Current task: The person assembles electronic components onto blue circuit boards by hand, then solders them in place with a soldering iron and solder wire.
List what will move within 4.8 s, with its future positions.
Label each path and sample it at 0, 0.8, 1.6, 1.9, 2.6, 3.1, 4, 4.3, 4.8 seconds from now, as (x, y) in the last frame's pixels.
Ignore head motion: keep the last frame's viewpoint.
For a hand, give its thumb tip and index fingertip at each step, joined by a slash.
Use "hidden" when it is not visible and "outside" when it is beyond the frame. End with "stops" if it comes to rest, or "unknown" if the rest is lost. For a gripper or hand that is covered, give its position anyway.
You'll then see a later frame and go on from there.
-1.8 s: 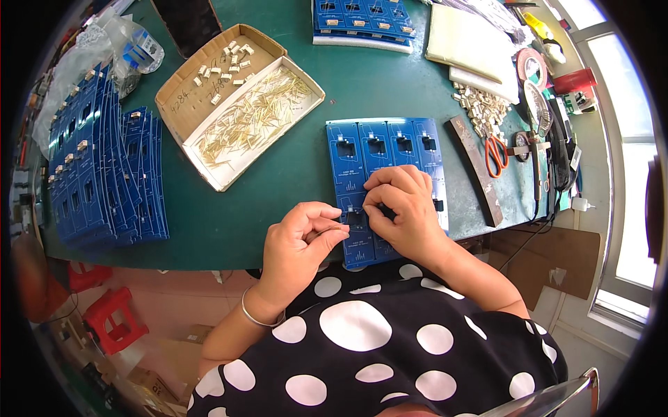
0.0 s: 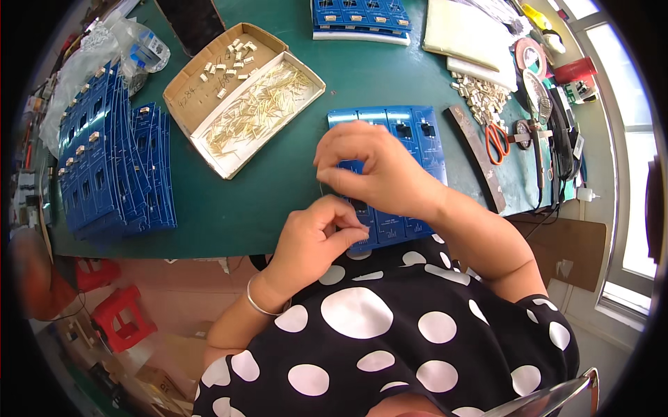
thin solder wire: (320, 190) (326, 180) (301, 172) (301, 171) (302, 172) (303, 173) stops
small bunch of thin metal pins: hidden (365, 212) (345, 200) (346, 201) (347, 201) (349, 202) stops
left hand: (360, 235)/(347, 225) (364, 222)/(357, 204) (341, 206)/(335, 198) (342, 206)/(335, 197) (343, 207)/(334, 200) (344, 207)/(336, 200) (347, 208)/(340, 201) stops
right hand: (335, 182)/(337, 178) (379, 216)/(380, 212) (400, 197)/(402, 191) (400, 195)/(401, 191) (400, 194)/(403, 191) (401, 196)/(402, 192) (396, 199)/(396, 190) (397, 200)/(397, 192) (398, 200)/(400, 195)

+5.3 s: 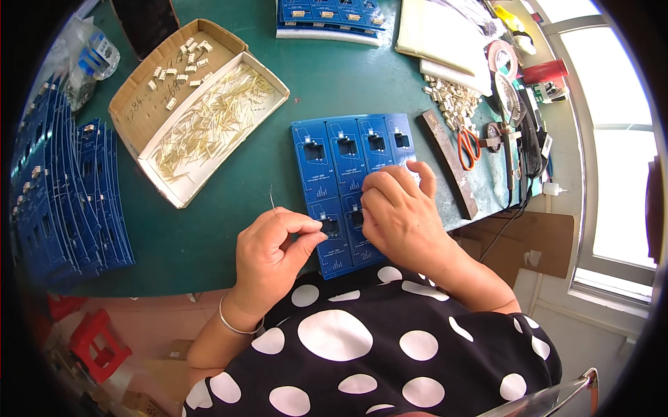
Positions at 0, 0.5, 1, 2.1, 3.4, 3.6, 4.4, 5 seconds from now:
thin solder wire: (271, 197) (272, 197) (274, 199) (273, 200) (289, 199) (293, 199) (314, 188) (335, 190)
small bunch of thin metal pins: (323, 229) (323, 230) (324, 231) (323, 232) (332, 224) (337, 222) (353, 214) (364, 222)
left hand: (322, 234)/(312, 228) (321, 235)/(312, 229) (321, 236)/(312, 230) (321, 237)/(311, 230) (322, 232)/(325, 219) (329, 230)/(333, 218) (346, 226)/(349, 206) (358, 232)/(361, 202)
right hand: (372, 212)/(371, 206) (373, 211)/(373, 204) (373, 214)/(371, 205) (379, 221)/(380, 217) (389, 202)/(395, 199) (389, 201)/(395, 197) (387, 223)/(384, 205) (371, 225)/(375, 219)

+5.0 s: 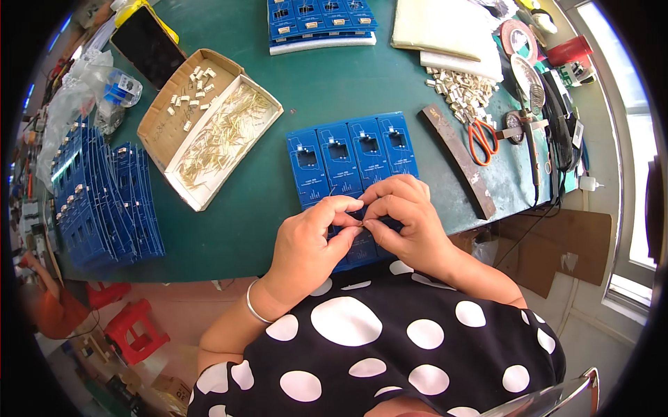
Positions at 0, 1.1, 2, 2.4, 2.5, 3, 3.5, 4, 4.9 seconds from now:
left hand: (355, 231)/(355, 202) (352, 230)/(354, 207) (361, 228)/(359, 222) (360, 228)/(364, 220) (359, 230)/(361, 221) (359, 231)/(354, 223) (362, 228)/(362, 214) (364, 232)/(364, 214) (381, 251)/(390, 231)
right hand: (369, 225)/(371, 219) (392, 212)/(391, 205) (420, 199)/(410, 192) (417, 194)/(410, 177) (418, 194)/(410, 176) (419, 198)/(409, 176) (417, 209)/(405, 191) (413, 220)/(410, 196) (396, 255)/(400, 241)

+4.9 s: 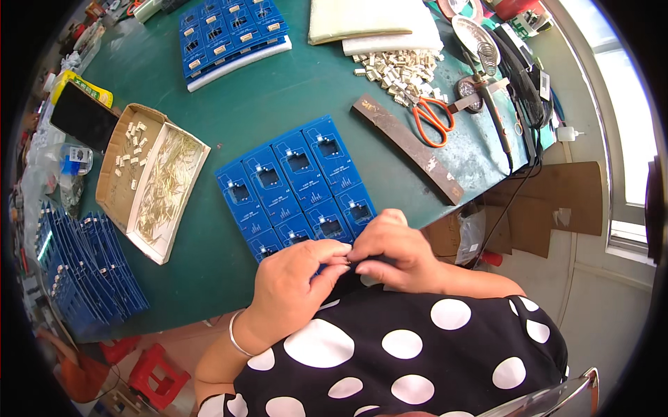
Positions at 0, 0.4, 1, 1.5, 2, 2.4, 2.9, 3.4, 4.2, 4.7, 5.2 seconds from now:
thin solder wire: hidden hidden (292, 228) (299, 229) (256, 251) (229, 266) (204, 279) (207, 282) (186, 287) stops
left hand: (340, 267)/(340, 248) (346, 267)/(349, 251) (328, 257)/(328, 249) (328, 256)/(328, 248) (320, 256)/(318, 244) (327, 264)/(315, 257) (153, 221)/(149, 203) (152, 208)/(152, 202) (147, 213)/(146, 206) (148, 211)/(145, 199) (144, 211)/(142, 200)
right hand: (358, 268)/(357, 254) (369, 239)/(373, 237) (370, 204)/(372, 200) (376, 209)/(368, 201) (384, 215)/(366, 202) (335, 253)/(332, 251) (390, 189)/(388, 187) (399, 191)/(395, 188) (380, 215)/(360, 195) (382, 216)/(356, 199) (375, 227)/(372, 218)

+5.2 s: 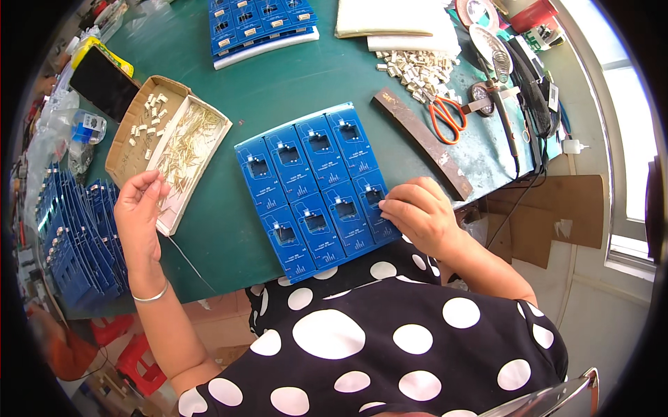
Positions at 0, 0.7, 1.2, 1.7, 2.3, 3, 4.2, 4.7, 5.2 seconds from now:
small bunch of thin metal pins: (162, 179) (345, 234) (336, 237) (327, 240) (329, 240) (331, 240) hidden hidden hidden
left hand: (155, 181)/(154, 171) (338, 240)/(341, 215) (339, 240)/(345, 224) (320, 242)/(323, 235) (321, 244)/(324, 237) (322, 245)/(323, 238) (322, 247)/(324, 242) stops
right hand: (388, 215)/(386, 206) (357, 237)/(354, 229) (374, 219)/(379, 214) (368, 215)/(372, 212) (365, 213)/(366, 209) (365, 216)/(366, 210) (396, 203)/(401, 200) (393, 200)/(397, 197) (397, 205)/(402, 204)

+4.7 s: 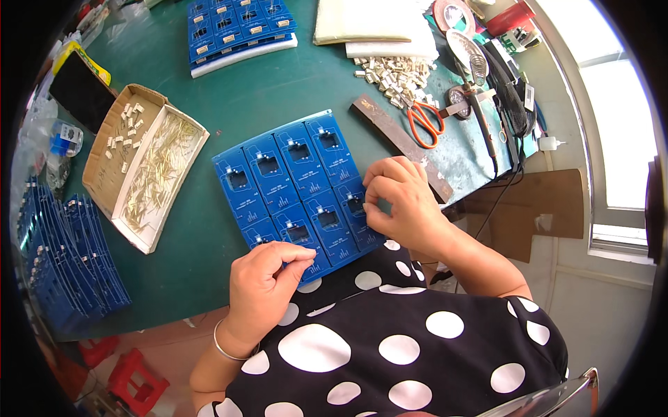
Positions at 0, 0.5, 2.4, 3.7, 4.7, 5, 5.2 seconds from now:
right hand: (373, 207)/(377, 203) (378, 212)/(383, 210) (376, 211)/(379, 209) (354, 220)/(356, 217) (346, 223)/(347, 219) (348, 226)/(346, 222) (353, 228)/(348, 218)

